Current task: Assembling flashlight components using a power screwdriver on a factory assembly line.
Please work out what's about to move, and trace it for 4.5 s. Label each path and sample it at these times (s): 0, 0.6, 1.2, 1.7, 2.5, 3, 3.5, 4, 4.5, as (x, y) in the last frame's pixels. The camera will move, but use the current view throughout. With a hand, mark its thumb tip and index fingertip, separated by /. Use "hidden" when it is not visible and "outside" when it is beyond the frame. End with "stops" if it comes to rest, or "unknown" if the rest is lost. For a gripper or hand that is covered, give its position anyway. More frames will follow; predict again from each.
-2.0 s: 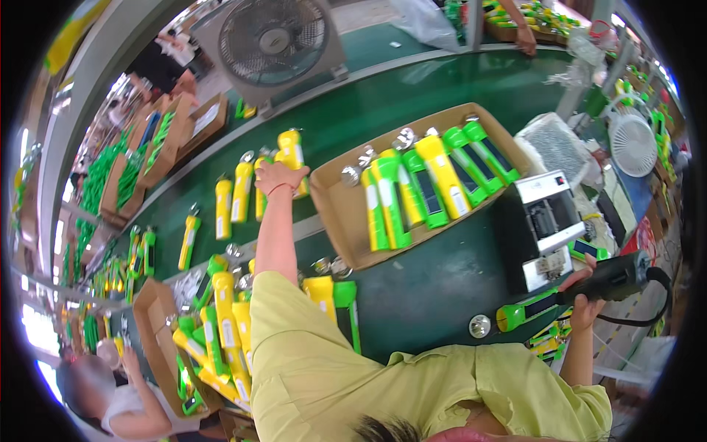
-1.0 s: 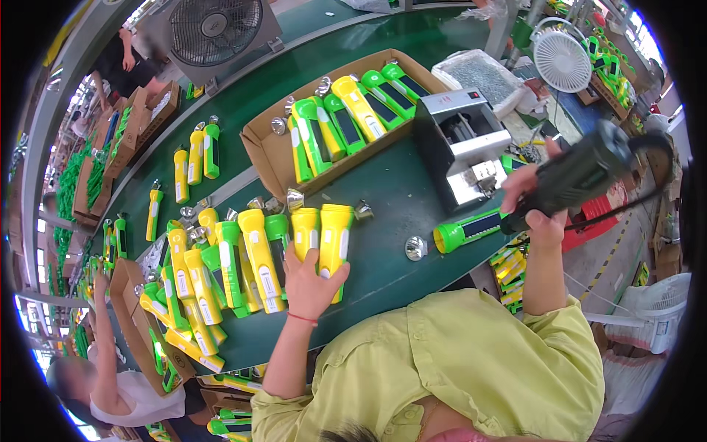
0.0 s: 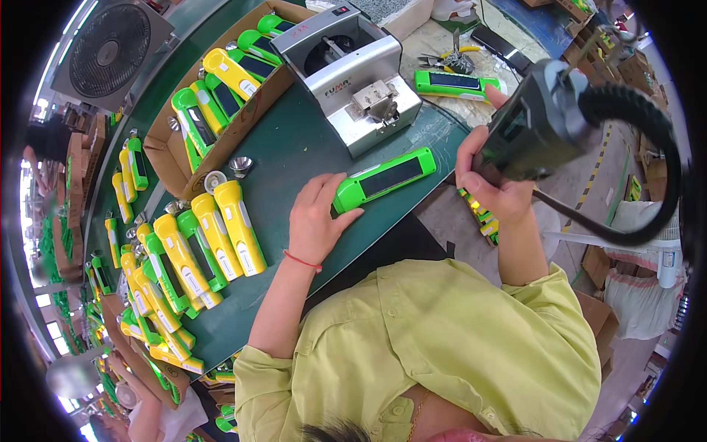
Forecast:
black power screwdriver: (532, 127) (538, 106) (506, 87) (484, 73) (474, 71) (480, 69) (468, 43) (444, 5) (450, 35)
green solar flashlight: (383, 180) (385, 178) (216, 140) (172, 144) (187, 171) (179, 157) stops
green solar flashlight: (137, 164) (137, 164) (137, 164) (137, 164) (137, 164) (151, 146) (221, 166) (340, 197) (347, 191)
left hand: (355, 211)/(343, 177) (351, 213)/(338, 177) (204, 192)/(188, 152) (170, 185)/(152, 151) (188, 148)/(191, 123) (162, 163)/(152, 171) (217, 196)/(210, 171) (385, 195)/(365, 165) (394, 186)/(373, 165)
right hand: (462, 177)/(481, 108) (483, 152)/(504, 93) (460, 131)/(475, 81) (438, 113)/(452, 50) (428, 105)/(452, 43) (429, 96)/(464, 40) (406, 91)/(422, 53) (377, 63)/(402, 24) (397, 77)/(405, 47)

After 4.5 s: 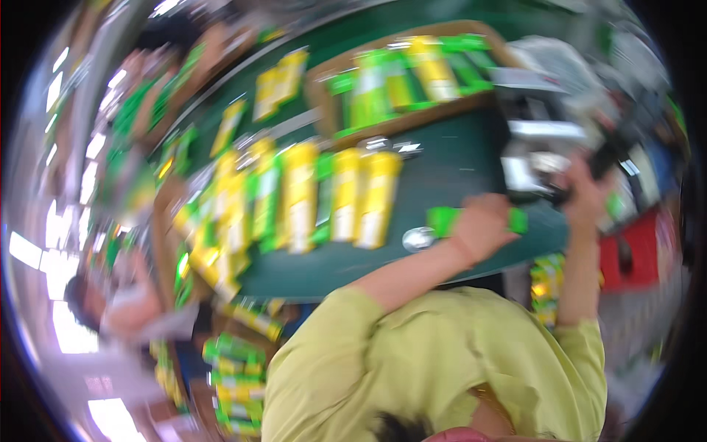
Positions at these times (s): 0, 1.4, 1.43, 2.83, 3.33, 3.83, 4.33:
black power screwdriver: (611, 149) (605, 176) (605, 176) (598, 201) (597, 202) (598, 204) (596, 208)
green solar flashlight: (477, 221) (490, 204) (489, 203) (489, 212) (487, 213) (485, 213) hidden
left hand: (511, 237)/(504, 212) (524, 224)/(515, 198) (523, 224)/(515, 198) (519, 232)/(511, 203) stops
right hand: (565, 157)/(579, 138) (582, 170)/(592, 150) (582, 171)/(593, 148) (580, 189)/(597, 164) (580, 194)/(586, 183) (577, 197)/(601, 168) (578, 197)/(588, 179)

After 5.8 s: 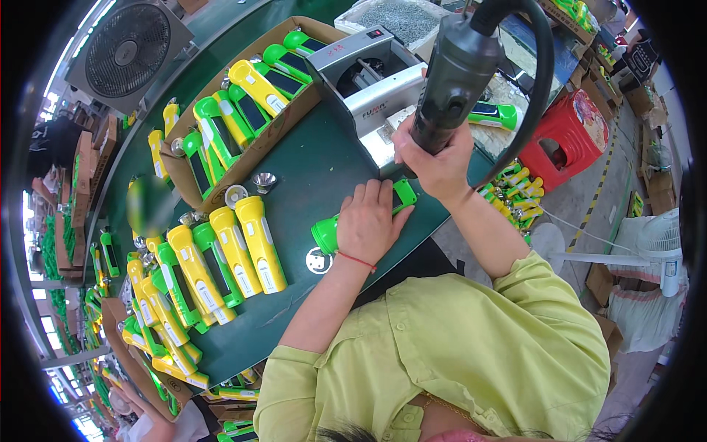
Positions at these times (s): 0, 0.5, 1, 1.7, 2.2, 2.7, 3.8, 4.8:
black power screwdriver: (451, 86) (428, 90) (424, 92) (437, 106) (497, 39) (486, 65) (485, 101) (432, 78)
green solar flashlight: (365, 215) (357, 216) (368, 200) (359, 211) (390, 210) (389, 205) (391, 204) (413, 194)
left hand: (407, 209)/(388, 185) (403, 208)/(383, 188) (411, 201)/(390, 179) (400, 212)/(390, 187) (376, 237)/(361, 200) (363, 239)/(350, 208) (366, 237)/(356, 204) (397, 224)/(383, 197)
right hand: (399, 137)/(426, 77) (379, 146)/(396, 111) (392, 130)/(406, 107) (390, 147)/(419, 103) (424, 82)/(460, 47) (427, 113)/(452, 73) (437, 135)/(464, 98) (382, 142)/(400, 85)

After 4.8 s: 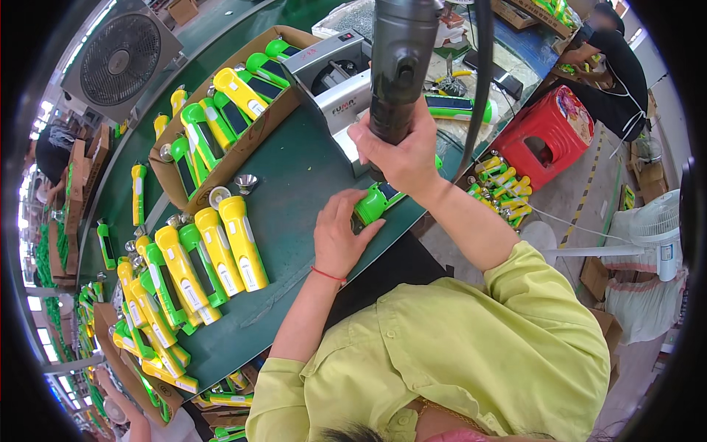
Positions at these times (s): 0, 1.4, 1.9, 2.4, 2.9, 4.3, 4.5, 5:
black power screwdriver: (398, 72) (429, 37) (442, 94) (454, 112) (425, 139) (460, 109) (453, 116) (475, 125)
green solar flashlight: (392, 191) (396, 186) (391, 187) (389, 192) (387, 189) (218, 109) stops
yellow and green flashlight: (138, 193) (138, 193) (138, 193) (138, 193) (138, 193) (138, 193) (145, 158) (184, 95)
left hand: (378, 221)/(362, 195) (381, 221)/(366, 193) (381, 218)/(365, 191) (381, 220)/(366, 193) (384, 220)/(370, 191) (163, 174)/(146, 175) (158, 162)/(152, 169) (196, 106)/(187, 115)
right hand: (352, 135)/(369, 82) (376, 78)/(402, 40) (374, 149)/(397, 104) (380, 168)/(406, 120) (377, 185)/(397, 129) (410, 142)/(433, 84) (405, 142)/(426, 88) (413, 144)/(440, 101)

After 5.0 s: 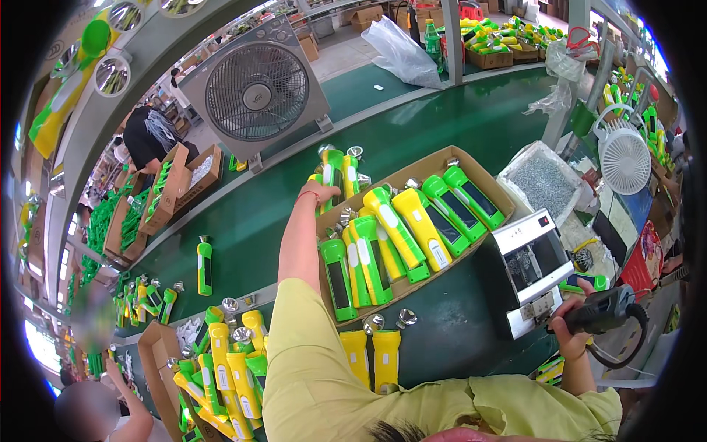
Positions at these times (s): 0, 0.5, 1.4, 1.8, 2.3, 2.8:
black power screwdriver: (594, 313) (594, 306) (604, 309) (589, 307) (585, 329) (597, 317)
yellow and green flashlight: (330, 175) (327, 170) (249, 185) (198, 340) (256, 367) (243, 353)
pair of yellow and green flashlights: (337, 182) (330, 180) (250, 197) (204, 354) (257, 368) (262, 364)
left hand: (338, 190)/(321, 191) (353, 187)/(319, 186) (267, 222)/(232, 206) (228, 381)/(192, 359) (271, 370)/(225, 350) (278, 367)/(240, 345)
right hand: (550, 320)/(576, 281) (555, 315)/(566, 292) (560, 317)/(574, 288) (549, 320)/(567, 282) (545, 352)/(578, 298) (558, 344)/(568, 332)

